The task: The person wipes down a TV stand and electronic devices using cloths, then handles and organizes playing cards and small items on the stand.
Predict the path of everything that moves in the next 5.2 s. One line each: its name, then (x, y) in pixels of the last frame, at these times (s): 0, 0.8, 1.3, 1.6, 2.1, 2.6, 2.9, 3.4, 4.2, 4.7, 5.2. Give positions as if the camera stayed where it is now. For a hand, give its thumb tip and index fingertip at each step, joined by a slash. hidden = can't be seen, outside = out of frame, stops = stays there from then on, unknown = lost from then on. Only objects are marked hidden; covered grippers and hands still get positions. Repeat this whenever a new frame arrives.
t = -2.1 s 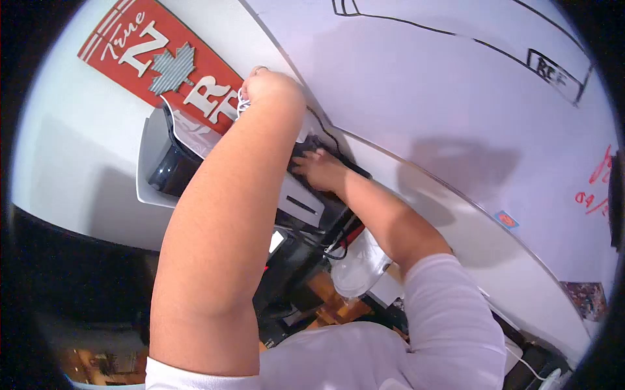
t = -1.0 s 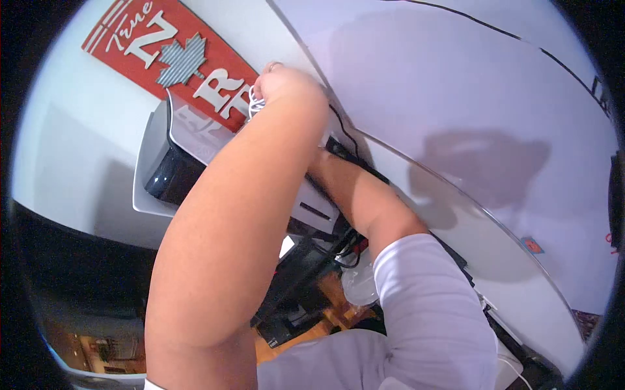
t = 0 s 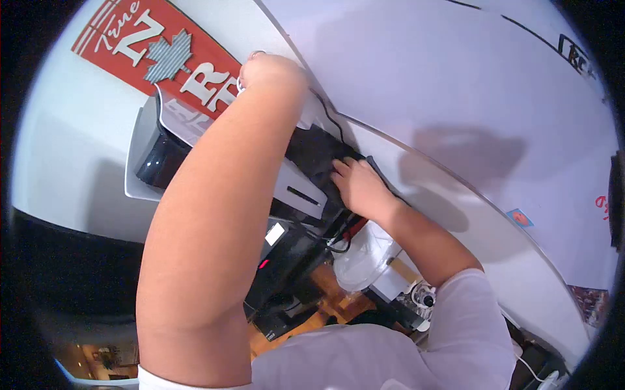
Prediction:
dark gray cloth: (326, 168) (331, 171) (401, 258) (432, 293) (472, 329) (479, 313) (408, 243) (335, 206) (324, 244) (382, 238) (267, 304)
white charger with coiled cable: (306, 117) (306, 118) (308, 132) (310, 136) hidden hidden hidden (301, 141) hidden hidden hidden
left hand: (281, 89)/(276, 84) (278, 111)/(275, 101) (290, 120)/(274, 118) (312, 130)/(283, 125) (291, 121)/(286, 114) (317, 130)/(309, 127) (329, 131)/(322, 126) (284, 325)/(286, 317) (257, 344)/(258, 336) (251, 344)/(251, 336) (234, 363)/(235, 357)
right hand: (344, 186)/(336, 176) (344, 198)/(334, 186) (419, 242)/(409, 236) (452, 288)/(443, 277) (496, 325)/(488, 316) (503, 312)/(494, 290) (409, 236)/(414, 210) (344, 231)/(330, 213) (333, 249)/(314, 239) (389, 239)/(374, 218) (280, 313)/(266, 300)

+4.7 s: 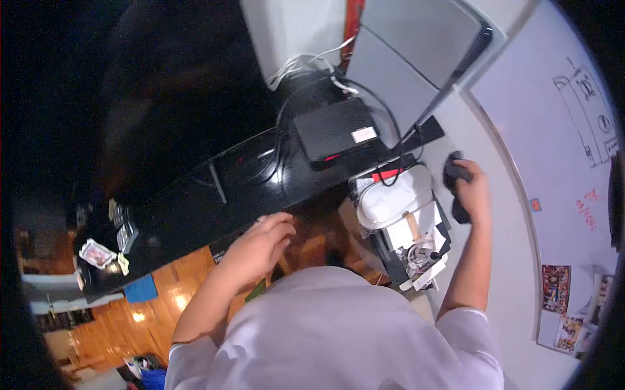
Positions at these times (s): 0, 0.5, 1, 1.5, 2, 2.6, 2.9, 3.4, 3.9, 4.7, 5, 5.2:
dark gray cloth: (454, 180) (309, 203) (187, 228) (180, 274) (270, 272) (187, 259) (260, 277) (340, 320) (348, 319) (227, 318) (213, 343) (208, 343)
lime green cloth: (257, 291) (257, 291) (257, 291) (257, 291) (246, 323) (194, 277) (207, 310) (180, 268) (198, 274) (256, 286) (236, 288) (248, 262)
left hand: (287, 244)/(292, 233) (220, 275)/(224, 265) (178, 300)/(181, 291) (225, 323)/(223, 320) (229, 334)/(224, 331) (139, 344)/(136, 330) (161, 315)/(170, 313) (168, 289)/(177, 288) (178, 291)/(188, 289) (211, 315)/(212, 307) (194, 338)/(203, 329) (193, 340)/(201, 330)
right hand: (461, 183)/(455, 164) (325, 216)/(313, 197) (190, 243)/(188, 234) (187, 285)/(174, 277) (279, 275)/(259, 265) (181, 249)/(165, 237) (250, 259)/(240, 251) (353, 320)/(357, 311) (353, 323)/(371, 310) (209, 300)/(207, 299) (193, 322)/(197, 317) (196, 313)/(204, 314)

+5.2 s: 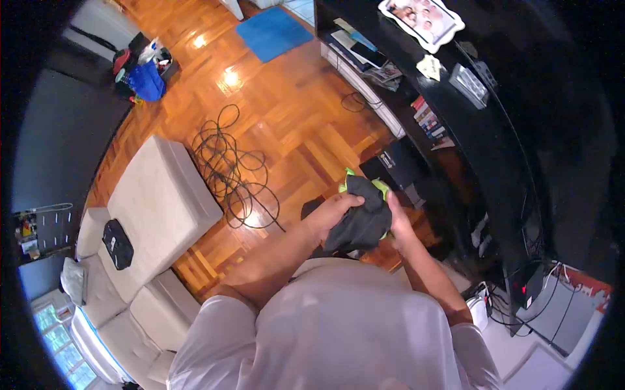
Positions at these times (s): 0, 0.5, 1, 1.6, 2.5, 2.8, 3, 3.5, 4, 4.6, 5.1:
dark gray cloth: (358, 218) (363, 151) (389, 107) hidden hidden hidden hidden hidden hidden hidden hidden
lime green cloth: (379, 188) (404, 226) (400, 272) (529, 211) (479, 162) (474, 135) (411, 71) (239, 13) (224, 3) outside outside
left hand: (362, 198)/(368, 200) (364, 138)/(364, 140) (398, 111)/(385, 109) (384, 145)/(383, 144) (460, 126)/(464, 125) (466, 138)/(472, 125) (416, 59)/(422, 53) (217, 1)/outside outside outside outside
right hand: (391, 191)/(374, 190) (415, 225)/(412, 224) (407, 278)/(403, 279) (526, 244)/(536, 236) (468, 187)/(474, 174) (485, 144)/(487, 125) (436, 92)/(433, 63) outside outside outside outside

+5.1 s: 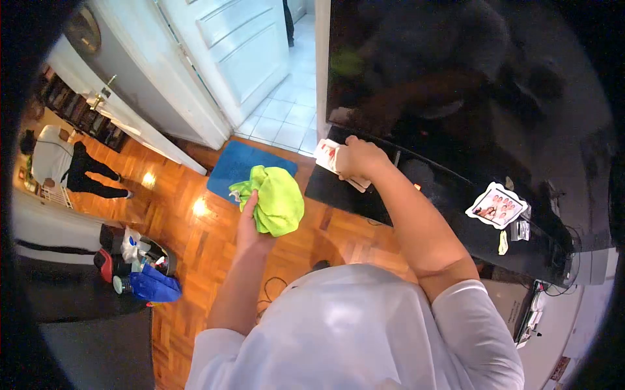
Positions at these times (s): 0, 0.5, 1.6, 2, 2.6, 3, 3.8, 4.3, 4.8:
lime green cloth: (273, 200) (275, 202) (357, 186) (372, 143) (351, 149) (367, 195) (363, 201) (360, 199) (362, 189)
stack of playing cards: (336, 161) (331, 166) (464, 257) (479, 267) (493, 281) (463, 207) (332, 153) (341, 150) (341, 149)
thin white stick: (331, 138) (331, 145) hidden hidden hidden hidden (331, 139) (341, 140) (348, 140)
left hand: (252, 190)/(267, 182) (256, 195)/(268, 187) (349, 214)/(367, 197) (375, 142)/(377, 122) (351, 168)/(354, 148) (365, 222)/(373, 203) (349, 225)/(359, 195) (349, 231)/(359, 187) (341, 195)/(356, 179)
right hand: (345, 177)/(347, 152) (341, 170)/(348, 153) (469, 252)/(466, 239) (485, 265)/(481, 250) (498, 280)/(493, 272) (461, 222)/(461, 188) (348, 170)/(347, 148) (345, 153)/(353, 143) (354, 160)/(357, 141)

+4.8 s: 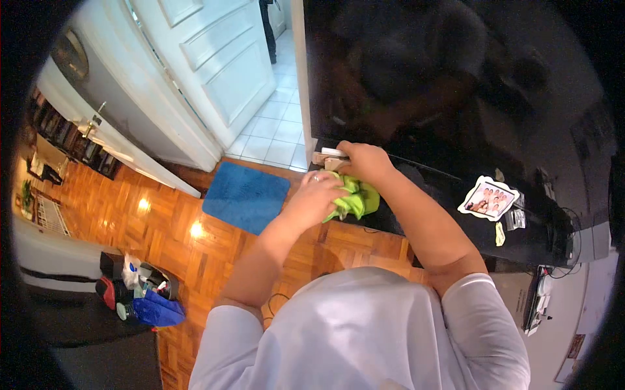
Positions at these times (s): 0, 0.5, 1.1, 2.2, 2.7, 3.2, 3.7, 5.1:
lime green cloth: (352, 198) (346, 206) (346, 206) (326, 209) (336, 212) (333, 213) (333, 212) (316, 218)
stack of playing cards: (328, 161) (333, 164) (335, 161) (345, 166) (352, 163) (357, 164) (357, 165) (350, 163)
thin white stick: (333, 152) (332, 156) (331, 153) (332, 215) (333, 218) (333, 221) (333, 222) (323, 177)
left hand: (332, 206)/(345, 189) (337, 173)/(321, 142) (333, 170)/(330, 140) (332, 163)/(330, 152) (341, 158)/(334, 146) (346, 176)/(359, 161) (348, 176)/(360, 161) (291, 224)/(292, 211)
right hand: (341, 171)/(342, 152) (341, 175)/(346, 153) (346, 172)/(345, 150) (337, 224)/(333, 192) (340, 224)/(337, 196) (341, 226)/(336, 198) (339, 226)/(336, 198) (344, 190)/(342, 178)

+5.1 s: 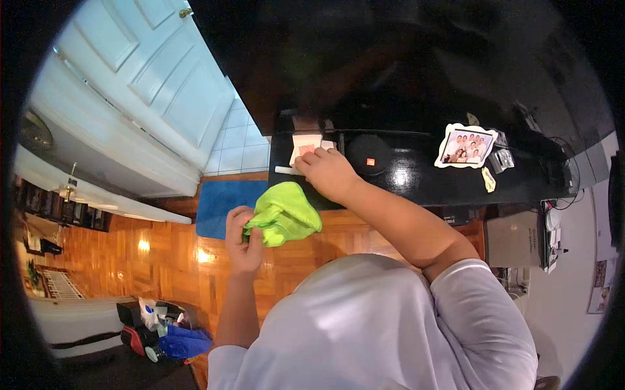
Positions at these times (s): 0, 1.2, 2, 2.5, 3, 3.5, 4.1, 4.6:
lime green cloth: (284, 214) (419, 187) (350, 143) (401, 177) (426, 190) (428, 191) (458, 180) (433, 154)
thin white stick: (288, 171) (301, 180) stops
round black speaker: (369, 154) (374, 153) (369, 169) (383, 164) (395, 169) (449, 154) stops
white framed family photo: (466, 146) (466, 146) (466, 146) (466, 146) (466, 146) (466, 146) (461, 125) (421, 127)
left hand: (260, 226)/(256, 214) (380, 174)/(373, 141) (368, 191)/(359, 150) (381, 186)/(382, 152) (389, 187)/(388, 157) (417, 157)/(409, 131) (428, 129)/(420, 114) (376, 138)/(368, 123)
right hand: (308, 178)/(303, 167) (422, 190)/(428, 162) (351, 154)/(355, 141) (404, 182)/(410, 162) (429, 208)/(433, 190) (440, 213)/(437, 193) (466, 191)/(467, 174) (442, 153)/(442, 143)

